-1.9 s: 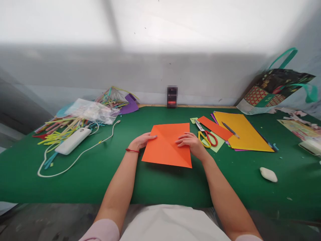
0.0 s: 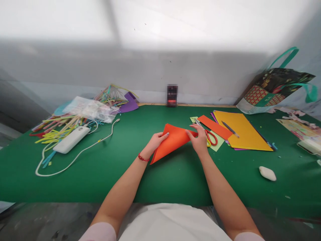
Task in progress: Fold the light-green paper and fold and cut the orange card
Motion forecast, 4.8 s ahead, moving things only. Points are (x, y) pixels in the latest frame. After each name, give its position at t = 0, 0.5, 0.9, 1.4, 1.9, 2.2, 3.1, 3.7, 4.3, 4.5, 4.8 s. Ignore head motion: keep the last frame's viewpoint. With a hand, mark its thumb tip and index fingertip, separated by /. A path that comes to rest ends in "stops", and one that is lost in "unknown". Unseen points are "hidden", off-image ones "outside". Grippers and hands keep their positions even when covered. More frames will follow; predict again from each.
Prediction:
square orange card: (172, 140) (172, 137) (175, 137) (175, 127) (178, 132) (178, 132) (177, 136) (179, 128) (173, 142) stops
left hand: (171, 134)/(172, 136) (168, 130)/(170, 131) (163, 131)/(162, 130) (159, 128)/(159, 123) (158, 126)/(168, 125) (166, 131)/(165, 126) (166, 138)/(166, 136) (167, 131)/(167, 133) (171, 134)/(172, 140) stops
right hand: (187, 130)/(188, 127) (180, 132)/(179, 127) (185, 134)/(201, 115) (192, 129)/(189, 129) (192, 129)/(193, 132) (192, 128)/(192, 128) (194, 126)/(197, 131) (193, 126)/(198, 121) (180, 133)/(179, 131) stops

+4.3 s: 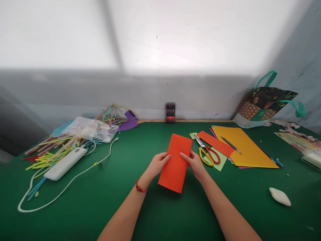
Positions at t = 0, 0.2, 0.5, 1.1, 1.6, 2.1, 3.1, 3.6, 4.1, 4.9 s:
square orange card: (176, 163) (176, 164) (177, 165) (179, 174) (177, 181) (179, 180) (179, 180) (179, 182) stops
left hand: (173, 155)/(173, 160) (173, 155)/(170, 162) (174, 156)/(172, 162) (174, 155)/(173, 160) (165, 148)/(166, 149) (167, 149)/(168, 149) (170, 152)/(168, 155) (170, 151)/(170, 155) (171, 152)/(172, 152) (174, 153)/(173, 159)
right hand: (181, 152)/(180, 149) (182, 152)/(180, 148) (181, 151)/(180, 149) (180, 154)/(180, 153) (175, 158)/(174, 156) (176, 157)/(175, 156) (178, 155)/(176, 156) (178, 156)/(178, 155) (180, 156)/(179, 154) (183, 155)/(183, 155)

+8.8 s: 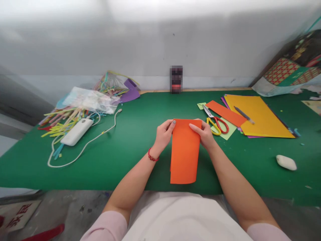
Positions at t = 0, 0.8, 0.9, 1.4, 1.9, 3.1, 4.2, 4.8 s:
left hand: (176, 121)/(178, 126) (174, 120)/(176, 127) (174, 120)/(176, 127) (174, 120)/(176, 127) (174, 119)/(174, 126) (174, 119)/(174, 127) (170, 118)/(171, 125) (171, 119)/(172, 124)
right hand: (190, 125)/(191, 126) (194, 121)/(194, 128) (194, 121)/(193, 128) (197, 118)/(194, 128) (197, 119)/(193, 129) (195, 120)/(197, 132) (189, 123)/(190, 132) (189, 123)/(187, 130)

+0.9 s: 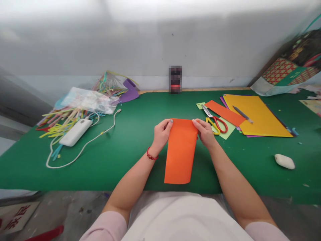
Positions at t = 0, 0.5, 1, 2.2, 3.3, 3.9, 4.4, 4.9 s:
left hand: (173, 120)/(174, 127) (173, 120)/(175, 127) (172, 119)/(173, 126) (172, 119)/(173, 127) (169, 118)/(170, 125) (170, 119)/(171, 124) (168, 118)/(173, 116) (171, 118)/(171, 127)
right hand: (193, 120)/(192, 128) (196, 118)/(193, 128) (195, 119)/(192, 129) (194, 119)/(196, 131) (188, 123)/(188, 132) stops

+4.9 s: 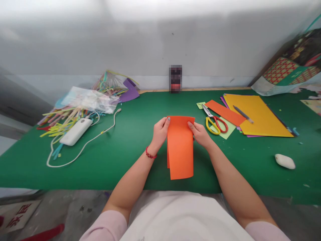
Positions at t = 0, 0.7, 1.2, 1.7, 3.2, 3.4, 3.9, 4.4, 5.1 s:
left hand: (171, 118)/(171, 126) (174, 120)/(168, 130) (175, 121)/(168, 130) (176, 121)/(168, 130) (175, 121)/(170, 130) (175, 121)/(169, 130) (176, 121)/(172, 130) (174, 120)/(173, 127) (177, 120)/(174, 129)
right hand: (187, 122)/(187, 131) (193, 119)/(189, 126) (193, 119)/(189, 125) (194, 118)/(190, 124) (196, 118)/(190, 122) (196, 118)/(192, 126) (187, 124)/(185, 126) stops

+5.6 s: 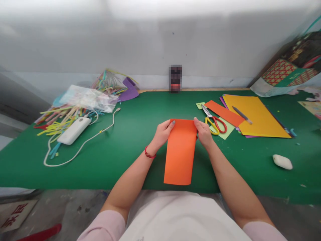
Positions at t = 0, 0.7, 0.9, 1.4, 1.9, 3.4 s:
square orange card: (181, 151) (180, 144) (181, 143) (178, 141) (175, 137) (170, 129)
left hand: (177, 121)/(174, 130) (169, 117)/(170, 125) (169, 116)/(171, 123) (166, 115)/(169, 121) (161, 113)/(164, 119) (153, 111)/(156, 118)
right hand: (195, 118)/(194, 131) (187, 123)/(189, 134) (185, 125)/(185, 134) (184, 126)/(187, 139) (182, 127)/(186, 139) (176, 128)/(174, 131)

